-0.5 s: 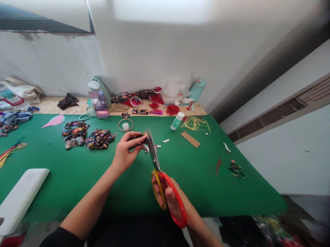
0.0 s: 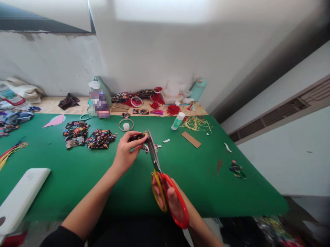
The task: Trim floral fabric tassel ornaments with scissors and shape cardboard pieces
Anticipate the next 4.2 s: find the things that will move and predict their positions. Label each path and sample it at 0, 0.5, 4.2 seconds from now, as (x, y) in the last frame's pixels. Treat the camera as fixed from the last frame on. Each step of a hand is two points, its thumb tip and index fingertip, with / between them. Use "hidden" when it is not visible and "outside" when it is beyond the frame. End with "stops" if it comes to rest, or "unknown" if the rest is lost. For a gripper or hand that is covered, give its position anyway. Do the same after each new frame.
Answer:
right hand: (172, 189)/(154, 187) (156, 201)/(158, 190) (150, 207)/(157, 189)

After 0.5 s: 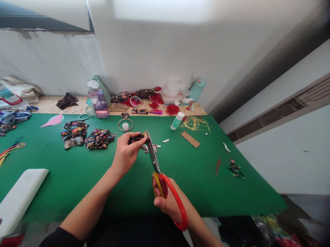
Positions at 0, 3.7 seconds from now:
right hand: (155, 202)/(157, 191) (149, 208)/(157, 189)

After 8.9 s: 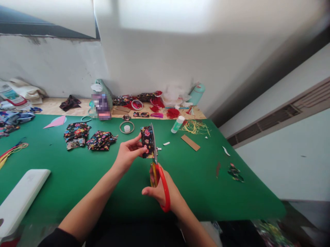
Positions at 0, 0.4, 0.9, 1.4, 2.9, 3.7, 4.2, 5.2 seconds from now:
scissors with red and yellow handles: (157, 165) (157, 164) (165, 161) (163, 161) (162, 153) (162, 156) stops
black floral fabric ornament with red tassel: (147, 141) (146, 141) (142, 139) (138, 141) (139, 142) (149, 137) (147, 139) (147, 141)
left hand: (148, 149)/(144, 134) (147, 149)/(143, 133) (142, 144)/(143, 136) (136, 136)/(142, 141) (138, 138)/(142, 143) (146, 145)/(144, 141) (149, 147)/(147, 142) (150, 150)/(149, 142)
right hand: (137, 191)/(150, 176) (137, 184)/(152, 174) (148, 172)/(157, 170) (150, 172)/(156, 171) (164, 157)/(170, 156) (154, 144)/(157, 144) (148, 151)/(149, 139) (145, 156)/(146, 143)

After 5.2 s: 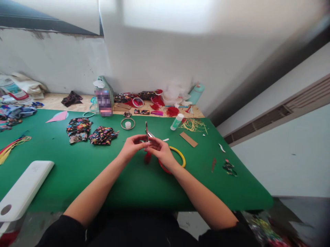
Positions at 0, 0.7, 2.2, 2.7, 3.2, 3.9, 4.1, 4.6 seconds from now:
scissors with red and yellow handles: (161, 150) (161, 150) (161, 150) (161, 150) (161, 150) (162, 148) (162, 148) (165, 140)
black floral fabric ornament with red tassel: (147, 136) (151, 141) (152, 142) (151, 142) (148, 146) (144, 146) (142, 145) (141, 143)
left hand: (151, 144)/(149, 137) (152, 148)/(150, 139) (151, 144)/(152, 149) (153, 144)/(153, 149) (153, 144)/(152, 146) (149, 141)/(148, 142) (147, 139)/(146, 139) (146, 138)/(145, 138)
right hand: (146, 149)/(146, 138) (151, 145)/(153, 132) (159, 138)/(159, 140) (159, 139)/(159, 138) (159, 139)/(157, 139) (158, 145)/(165, 150) (168, 160)/(171, 155) (168, 146)/(173, 146)

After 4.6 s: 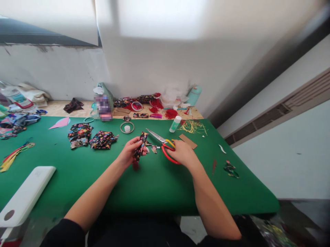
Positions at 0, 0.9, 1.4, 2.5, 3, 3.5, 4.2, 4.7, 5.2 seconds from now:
scissors with red and yellow handles: (164, 143) (169, 138) (169, 139) (171, 136) (174, 135) (168, 155) (159, 167) stops
black floral fabric ornament with red tassel: (140, 147) (137, 146) (136, 145) (140, 143) (138, 134) (139, 133) (137, 132) (138, 132) (139, 133)
left hand: (144, 141)/(143, 141) (141, 140)/(139, 139) (139, 138)/(137, 137) (143, 141)/(141, 139) (139, 140)/(139, 140) (144, 142)/(139, 135) (143, 142)/(138, 135) (143, 142)/(139, 135) (144, 143)/(140, 137)
right hand: (168, 148)/(173, 149) (170, 145)/(173, 136) (170, 144)/(173, 136) (166, 142)/(170, 143) (175, 137)/(167, 143) (168, 152)/(162, 164) (158, 166)/(156, 177) (157, 167)/(159, 180) (148, 178)/(160, 182)

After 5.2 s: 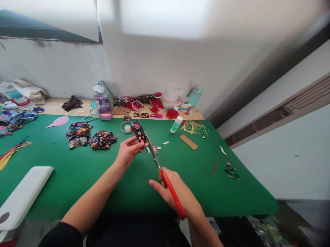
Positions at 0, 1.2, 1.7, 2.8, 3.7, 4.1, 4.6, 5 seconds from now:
scissors with red and yellow handles: (160, 171) (166, 163) (164, 153) (161, 156) stops
black floral fabric ornament with red tassel: (140, 134) (144, 136) (146, 136) (143, 142) (146, 144) (145, 143) (146, 146) (147, 145)
left hand: (146, 144)/(141, 137) (145, 144)/(147, 137) (144, 143)/(145, 134) (145, 142)/(146, 138) (146, 143)/(147, 139) (146, 144)/(145, 141) (145, 144)/(144, 146) (144, 142)/(146, 140)
right hand: (148, 179)/(161, 183) (160, 166)/(166, 176) (164, 156)/(171, 160) (154, 149)/(149, 144) (152, 151)/(148, 146) stops

